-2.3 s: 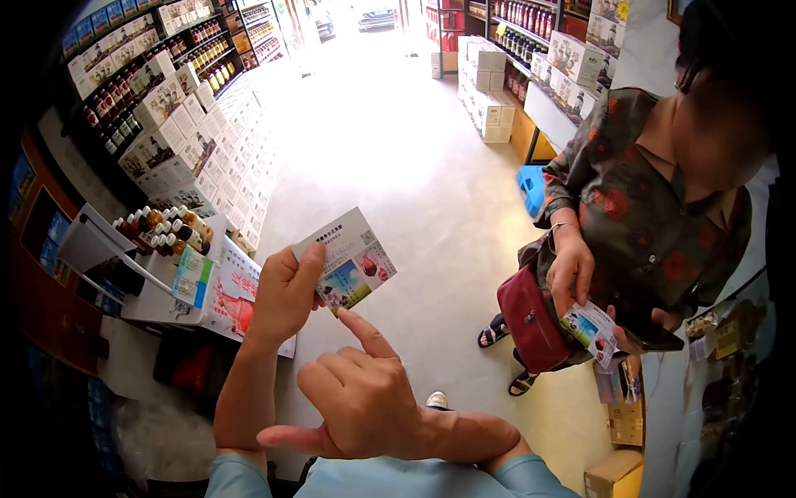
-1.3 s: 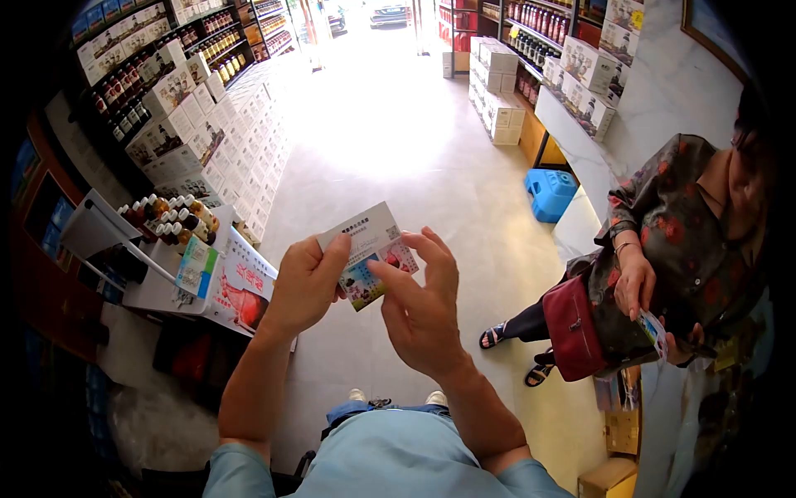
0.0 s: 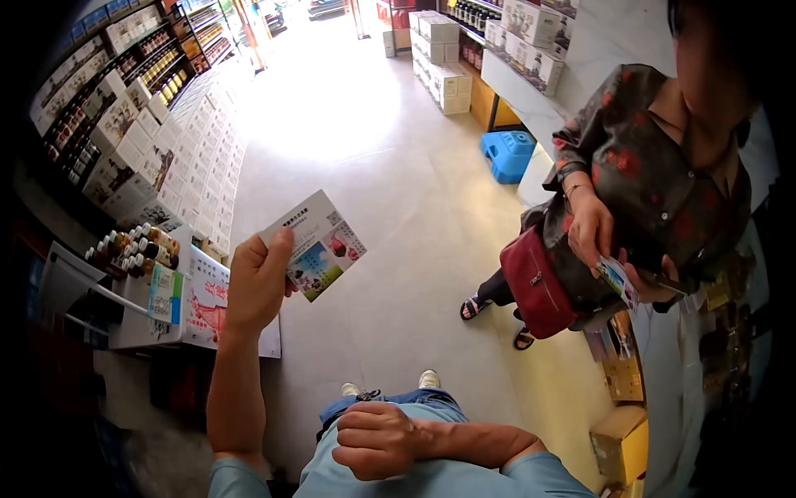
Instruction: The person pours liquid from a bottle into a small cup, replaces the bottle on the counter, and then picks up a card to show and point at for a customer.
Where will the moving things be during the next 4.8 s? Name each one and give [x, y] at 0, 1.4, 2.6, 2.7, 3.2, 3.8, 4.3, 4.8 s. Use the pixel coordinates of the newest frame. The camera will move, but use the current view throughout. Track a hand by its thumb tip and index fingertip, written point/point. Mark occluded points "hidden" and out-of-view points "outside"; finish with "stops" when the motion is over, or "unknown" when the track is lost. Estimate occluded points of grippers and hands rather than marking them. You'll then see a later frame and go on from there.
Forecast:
white printed card with colorful pictures: [313, 245] [302, 235] [303, 239] [303, 239] [302, 245] [315, 244] [303, 246] [296, 241]
left hand: [287, 225]/[302, 253] [273, 217]/[291, 244] [276, 218]/[294, 243] [275, 219]/[294, 244] [274, 226]/[293, 250] [288, 236]/[303, 239] [315, 272]/[319, 266] [311, 271]/[314, 267]
right hand: [348, 448]/[345, 449] [289, 396]/[335, 369] [318, 443]/[329, 428] [316, 442]/[329, 426] [353, 317]/[343, 304] [345, 253]/[340, 248] [374, 243]/[351, 240] [371, 275]/[365, 246]

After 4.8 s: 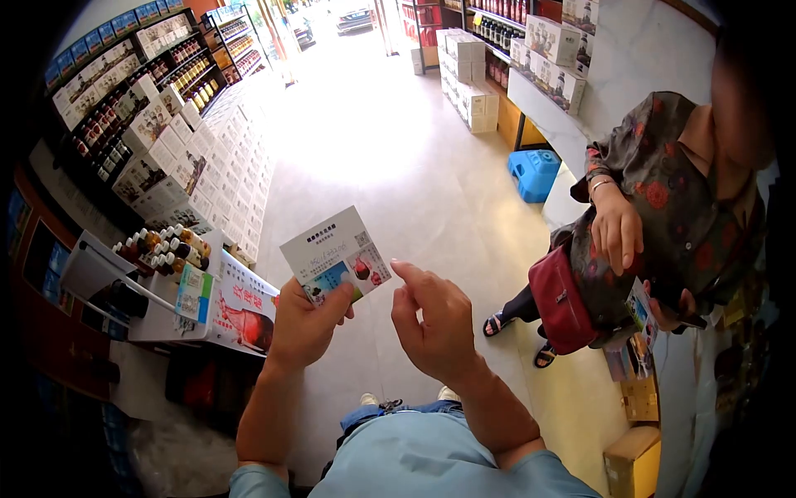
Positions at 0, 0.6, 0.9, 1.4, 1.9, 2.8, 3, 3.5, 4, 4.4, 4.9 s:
white printed card with colorful pictures: [336, 259] [336, 254] [335, 242] [356, 233] [373, 244] [365, 253] [367, 255] [375, 261] [371, 253] [373, 255] [386, 264]
left hand: [349, 287]/[351, 284] [348, 278]/[351, 273] [347, 270]/[350, 269] [366, 258]/[369, 258] [381, 269]/[383, 269] [376, 278]/[379, 276] [377, 279]/[381, 278] [385, 287]/[388, 285] [382, 277]/[384, 277] [384, 281]/[387, 278] [394, 291]/[397, 289]
right hand: [404, 294]/[400, 268] [398, 261]/[384, 242] [445, 378]/[448, 378] [401, 395]/[397, 391] [449, 316]/[451, 302] [400, 370]/[404, 373] [450, 292]/[445, 292] [452, 267]/[439, 253] [418, 392]/[411, 387] [428, 360]/[426, 357] [469, 303]/[462, 293]

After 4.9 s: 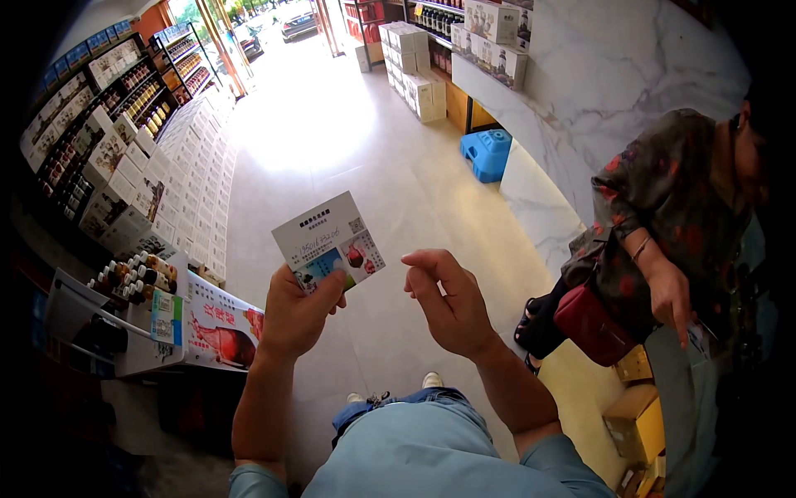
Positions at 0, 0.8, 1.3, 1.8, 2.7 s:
white printed card with colorful pictures: [328, 247] [316, 263] [351, 265] [355, 272] [333, 295]
left hand: [339, 271]/[344, 270] [317, 272]/[312, 285] [352, 276]/[346, 294] [356, 282]/[351, 300] [337, 307]/[349, 309]
right hand: [415, 274]/[408, 264] [379, 432]/[353, 388] [386, 433]/[377, 401] [391, 434]/[383, 403] [420, 405]/[400, 392]

